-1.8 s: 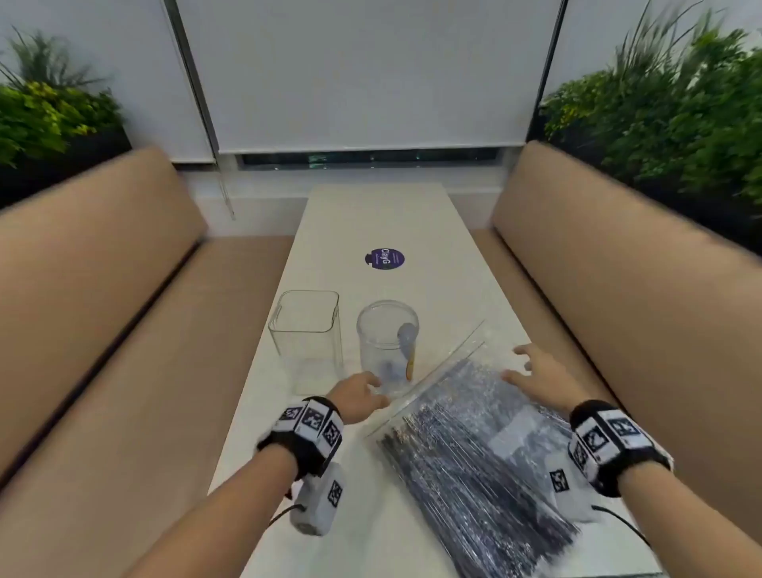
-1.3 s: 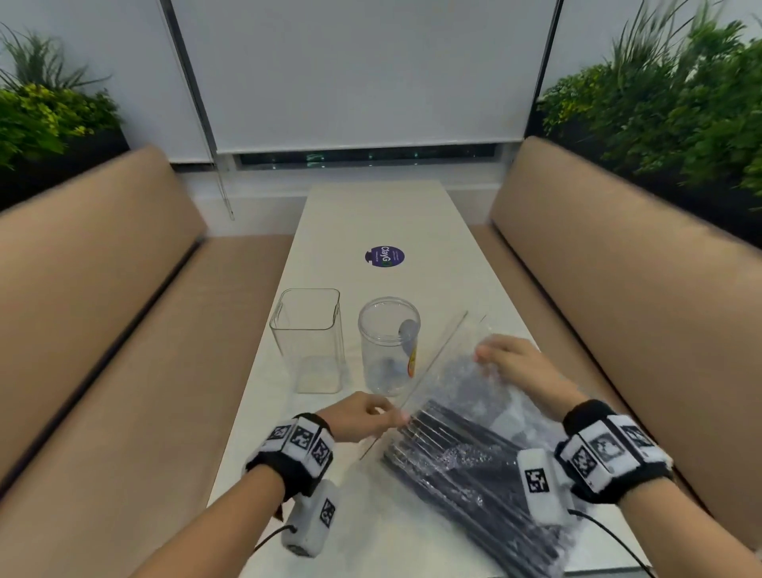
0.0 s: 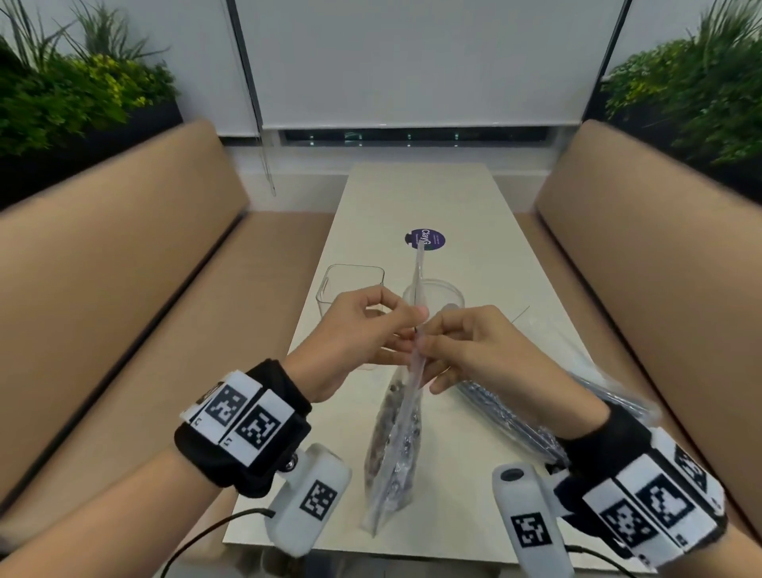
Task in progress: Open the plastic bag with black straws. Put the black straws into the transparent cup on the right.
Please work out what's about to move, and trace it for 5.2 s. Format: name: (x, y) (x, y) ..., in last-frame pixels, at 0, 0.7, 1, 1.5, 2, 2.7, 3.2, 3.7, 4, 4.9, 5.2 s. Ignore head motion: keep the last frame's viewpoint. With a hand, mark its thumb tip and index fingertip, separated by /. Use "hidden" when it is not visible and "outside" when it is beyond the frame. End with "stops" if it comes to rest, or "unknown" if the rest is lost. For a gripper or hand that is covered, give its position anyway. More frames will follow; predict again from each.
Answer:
clear zip bag of thin black straws: (399, 417) (410, 403) (408, 405) (396, 398) (402, 398) (400, 393) (401, 441) (373, 468) (368, 410) (393, 391) (396, 397)
left hand: (426, 310)/(415, 320) (377, 338)/(373, 339) (397, 317)/(413, 299) (290, 346)/(355, 347) (351, 413)/(380, 307) (370, 429)/(379, 299) (393, 424)/(389, 298) (323, 463)/(316, 379) (356, 447)/(349, 391) (383, 432)/(356, 321) (394, 398)/(387, 356)
right hand: (417, 344)/(414, 354) (459, 340)/(454, 353) (403, 332)/(408, 321) (493, 355)/(476, 347) (464, 372)/(437, 366) (475, 375)/(420, 334) (425, 385)/(385, 339) (439, 398)/(420, 376) (411, 340)/(406, 358) (402, 390)/(397, 380) (415, 334)/(411, 318)

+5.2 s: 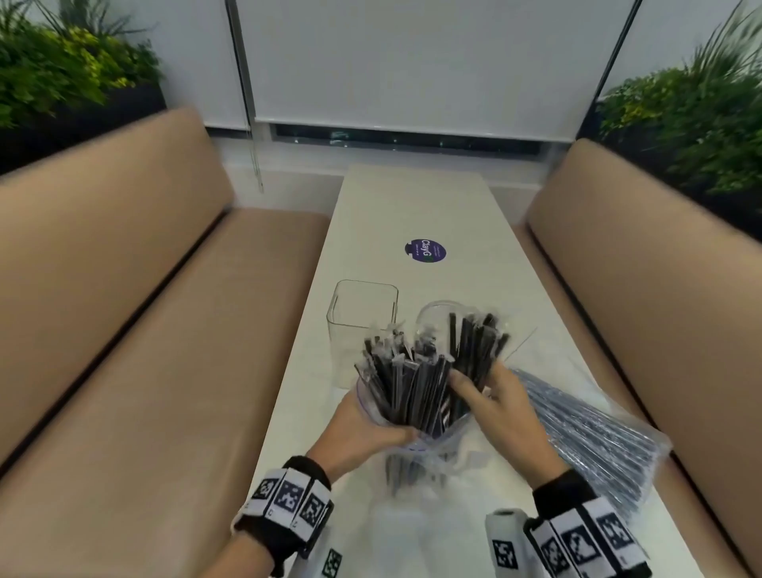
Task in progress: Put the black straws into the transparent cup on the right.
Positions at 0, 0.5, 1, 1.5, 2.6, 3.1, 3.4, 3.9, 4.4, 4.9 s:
clear zip bag of thin black straws: (419, 435) (406, 418) (382, 446) (400, 433) (429, 446) (428, 436) (423, 435) stops
bunch of thin black straws: (472, 364) (542, 250) (470, 300) (491, 322) (491, 322) (491, 322) (491, 322) hidden hidden hidden
bunch of thin black straws: hidden hidden hidden hidden (501, 369) (555, 325) (591, 293) (482, 285) (501, 325) (501, 325)
left hand: (416, 435)/(405, 386) (410, 410)/(413, 374) (381, 435)/(375, 396) (397, 422)/(385, 377) (427, 439)/(416, 386) (428, 424)/(403, 385) (424, 419)/(402, 375) (411, 423)/(394, 381) (415, 410)/(374, 368) (418, 417)/(409, 381)
right hand: (447, 370)/(443, 352) (538, 225)/(515, 244) (446, 285)/(448, 284) (541, 241)/(546, 219) (469, 322)/(473, 303) (525, 257)/(521, 269) (556, 208)/(547, 216) (450, 245)/(460, 227) (506, 211)/(533, 174) (412, 369)/(413, 350)

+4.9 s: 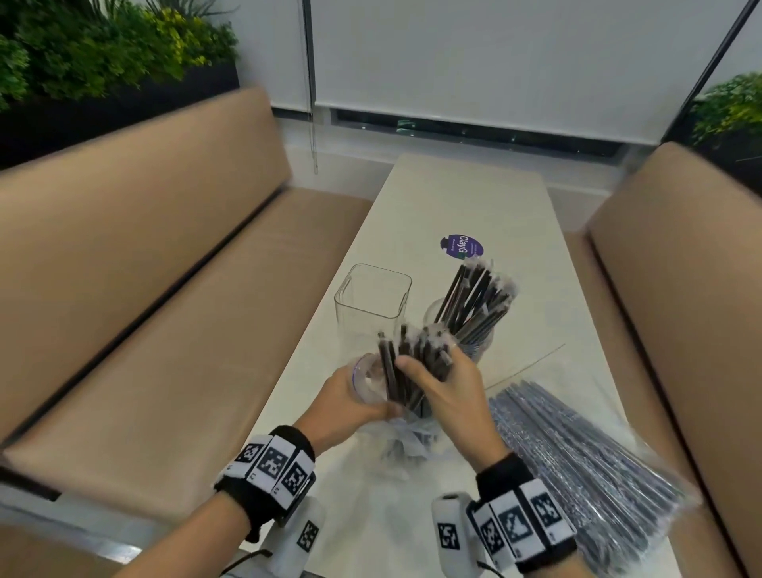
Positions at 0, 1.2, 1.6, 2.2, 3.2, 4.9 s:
clear zip bag of thin black straws: (402, 427) (409, 435) (405, 431) (402, 440) (390, 444) (409, 455)
bunch of thin black straws: (419, 379) (487, 238) (489, 277) (498, 291) (476, 315) (476, 315)
small bunch of thin black straws: hidden (401, 403) (397, 408) (395, 411) (409, 400) (474, 283)
left hand: (403, 410)/(401, 373) (396, 416)/(393, 372) (391, 418)/(386, 372) (391, 421)/(385, 370) (370, 428)/(392, 389) unknown
right hand: (399, 359)/(406, 341) (464, 187)/(480, 177) (508, 220)/(511, 232) (491, 244)/(512, 233) (381, 385)/(407, 370) unknown

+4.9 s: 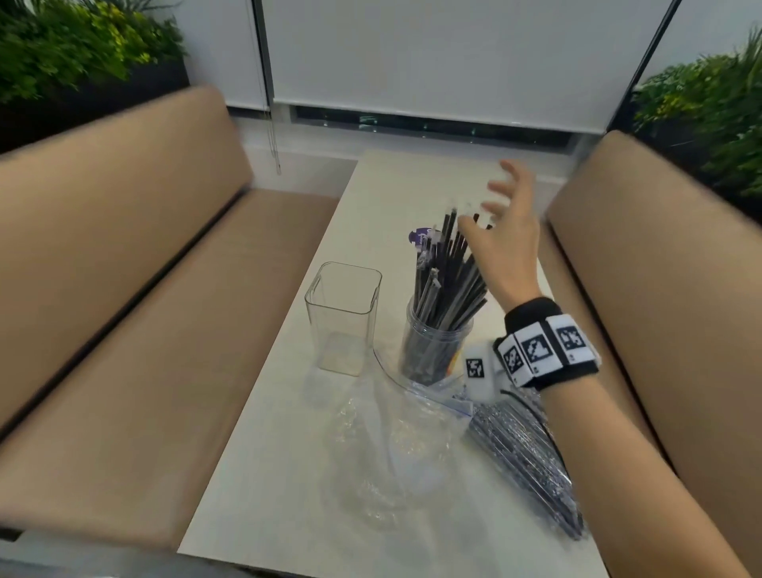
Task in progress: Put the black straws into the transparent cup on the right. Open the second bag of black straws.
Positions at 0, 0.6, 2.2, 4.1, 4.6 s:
clear zip bag of thin black straws: (395, 447) (395, 447) (395, 447) (541, 470) (551, 413)
clear zip bag of thick black straws: (530, 453) (530, 453) (530, 453) (222, 289) (337, 356)

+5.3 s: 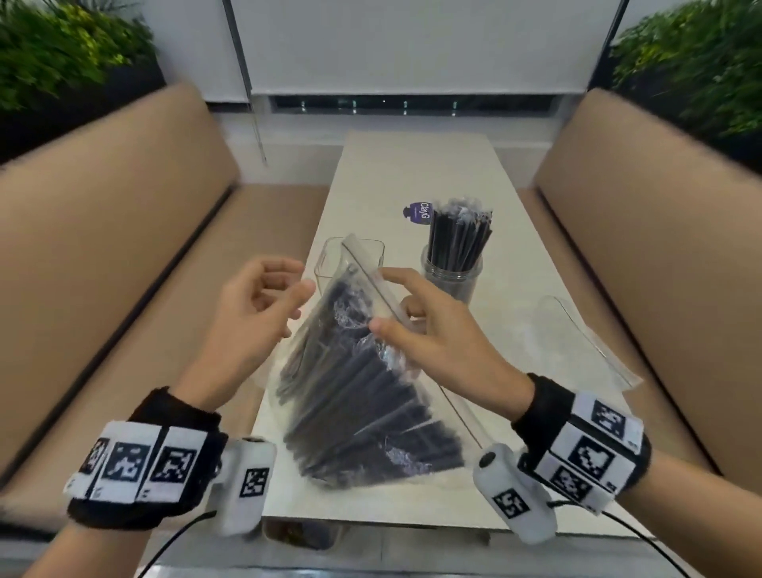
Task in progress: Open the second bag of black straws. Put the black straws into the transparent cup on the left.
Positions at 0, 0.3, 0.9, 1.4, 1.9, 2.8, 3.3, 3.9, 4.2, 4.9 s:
clear zip bag of thick black straws: (363, 387) (328, 426) (344, 413) (365, 420) (382, 426) (390, 384) (399, 376) (421, 390) (387, 409) (416, 398)
left hand: (313, 284)/(307, 269) (322, 272)/(327, 263) (322, 274)/(322, 264) (344, 283)/(343, 281) (362, 299)/(382, 298) (286, 373)/(346, 296) (311, 391)/(342, 293) (366, 423)/(339, 314) (365, 452)/(372, 409) (373, 442)/(354, 316)
right hand: (371, 316)/(370, 275) (308, 355)/(305, 298) (322, 270)/(329, 296) (355, 290)/(353, 312) (370, 277)/(373, 282) (469, 357)/(436, 345) (442, 358)/(456, 338) (438, 374)/(424, 387) (437, 362)/(413, 367) (411, 385)/(411, 374)

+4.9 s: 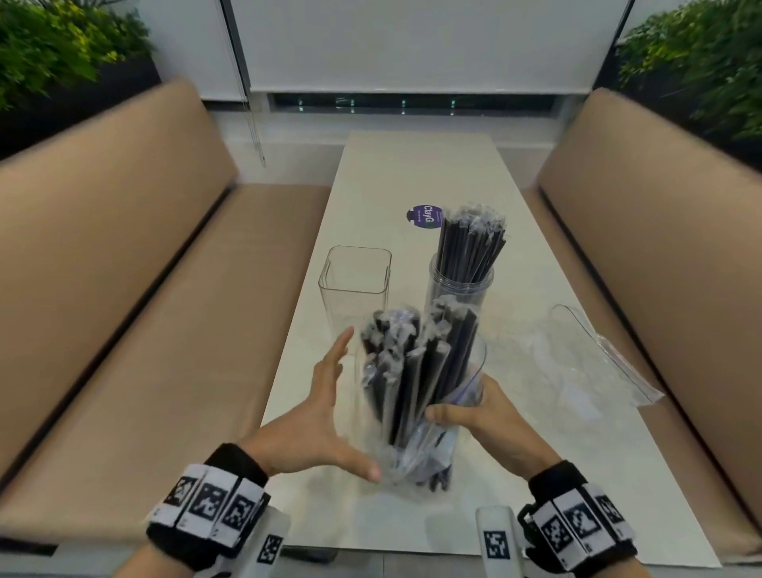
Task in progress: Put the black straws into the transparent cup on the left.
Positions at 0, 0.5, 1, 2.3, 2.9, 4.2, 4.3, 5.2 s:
clear zip bag of thick black straws: (423, 411) (380, 379) (385, 397) (359, 385) (323, 392) (358, 407) (354, 399) (315, 407)
bunch of thick black straws: hidden hidden (411, 353) (464, 90) (372, 266) (358, 263) (358, 263) hidden
bunch of thick black straws: hidden hidden hidden hidden hidden (380, 343) (389, 321) (364, 245)
left hand: (388, 477)/(363, 335) (390, 406)/(357, 356) (396, 420)/(374, 362) (343, 393)/(329, 350) (315, 396)/(303, 357) (357, 392)/(331, 343) (354, 382)/(330, 334) (308, 395)/(285, 354)
right hand: (425, 409)/(424, 396) (460, 327)/(491, 279) (392, 341)/(396, 325) (441, 48)/(445, 47) (367, 225)/(393, 203) (362, 330)/(363, 314) (371, 302)/(377, 301) (351, 220)/(366, 205)

